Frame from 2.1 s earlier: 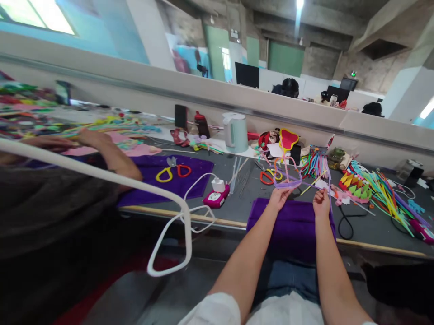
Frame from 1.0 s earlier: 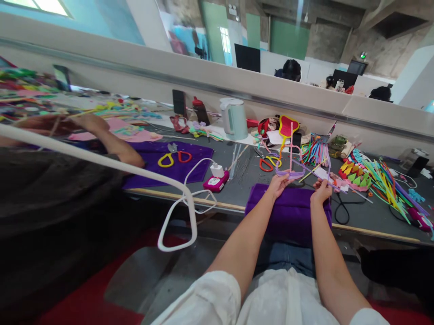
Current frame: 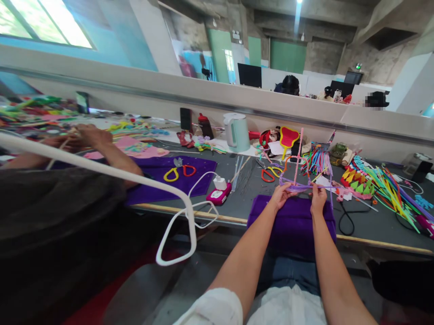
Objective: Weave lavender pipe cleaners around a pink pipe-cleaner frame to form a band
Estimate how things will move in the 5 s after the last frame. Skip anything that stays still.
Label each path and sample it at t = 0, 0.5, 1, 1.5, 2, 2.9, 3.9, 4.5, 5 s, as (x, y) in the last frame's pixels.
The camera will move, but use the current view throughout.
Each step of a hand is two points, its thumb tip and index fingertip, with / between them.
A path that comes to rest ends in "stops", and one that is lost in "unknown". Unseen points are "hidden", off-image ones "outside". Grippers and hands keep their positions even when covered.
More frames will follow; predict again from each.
pink pipe-cleaner frame with lavender band: (297, 179) (297, 179) (295, 182) (296, 182) (296, 183) (301, 191) (296, 197) (293, 203) (292, 203)
left hand: (291, 184)/(293, 184) (291, 182)/(290, 181) (289, 183)/(281, 179) (288, 187)/(291, 185) (291, 186)/(292, 184) (294, 187)/(294, 187) (284, 187)/(283, 185) (278, 191)/(277, 190) (276, 192)/(281, 193)
right hand: (316, 185)/(315, 185) (310, 186)/(312, 187) (306, 187)/(309, 189) (311, 185)/(313, 188) (311, 186)/(312, 188) (318, 187)/(317, 189) (311, 193)/(307, 193) (310, 192)/(308, 194) (312, 191)/(311, 194)

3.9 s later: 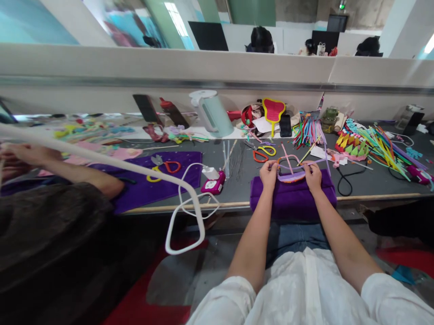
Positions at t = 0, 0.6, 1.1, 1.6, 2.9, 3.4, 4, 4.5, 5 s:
left hand: (277, 164)/(276, 162) (271, 169)/(271, 168) (270, 169)/(275, 170) (271, 170)/(276, 170) (286, 176)/(288, 174) (286, 176)/(289, 175) (287, 177)/(290, 176) (287, 177)/(291, 176) (299, 189)/(292, 169)
right hand: (306, 165)/(302, 165) (305, 164)/(303, 166) (306, 163)/(305, 165) (299, 169)/(299, 171) (293, 170)/(288, 167) (289, 172)/(285, 171) (290, 170)/(288, 170) (289, 171)/(286, 170) (294, 169)/(292, 171)

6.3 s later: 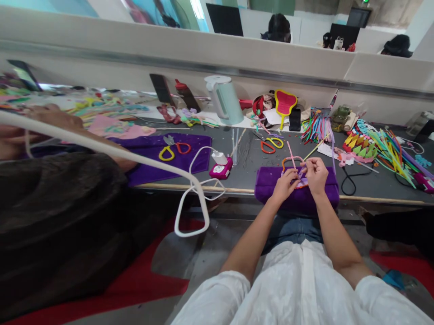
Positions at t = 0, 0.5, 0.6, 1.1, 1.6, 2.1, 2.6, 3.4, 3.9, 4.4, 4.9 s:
pink pipe-cleaner frame with lavender band: (298, 172) (295, 172) (296, 172) (295, 171) (296, 173) (297, 171) (297, 152) (299, 154) stops
left hand: (299, 181)/(300, 180) (298, 180)/(300, 177) (298, 179)/(299, 180) (296, 179)/(298, 181) (293, 176)/(294, 177) (290, 173)/(290, 176) (294, 157)/(293, 156) (294, 157)/(287, 154) (300, 159)/(296, 157) stops
right hand: (309, 161)/(307, 163) (299, 165)/(297, 165) (303, 164)/(302, 159) (297, 176)/(295, 175) (303, 175)/(302, 177) (305, 173)/(304, 174) (310, 159)/(309, 161) (310, 159)/(310, 160) (312, 158)/(313, 159) (312, 158)/(316, 156) (309, 158)/(308, 159)

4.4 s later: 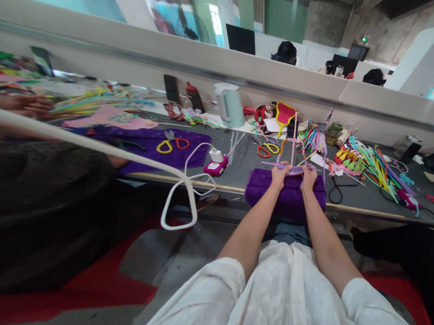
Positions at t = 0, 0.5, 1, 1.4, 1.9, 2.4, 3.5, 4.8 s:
right hand: (304, 166)/(307, 165) (301, 166)/(300, 167) (297, 168)/(298, 168) (297, 168)/(298, 169) (301, 166)/(299, 168) (299, 167)/(301, 167) (299, 168)/(300, 168) (307, 167)/(308, 168)

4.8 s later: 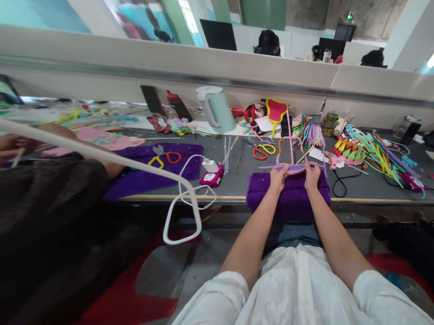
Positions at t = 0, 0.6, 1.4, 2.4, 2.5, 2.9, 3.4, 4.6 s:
left hand: (290, 165)/(288, 165) (281, 162)/(283, 163) (279, 163)/(279, 164) (279, 163)/(278, 165) (278, 163)/(278, 165) (277, 162)/(277, 166) (277, 162)/(276, 165) (280, 162)/(280, 165)

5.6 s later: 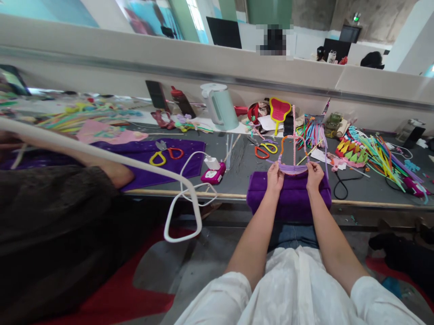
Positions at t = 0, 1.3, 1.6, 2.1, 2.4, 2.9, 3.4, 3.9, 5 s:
left hand: (278, 161)/(279, 163) (298, 175)/(295, 165) (296, 172)/(293, 163) (296, 171)/(293, 164) (293, 167)/(290, 166) stops

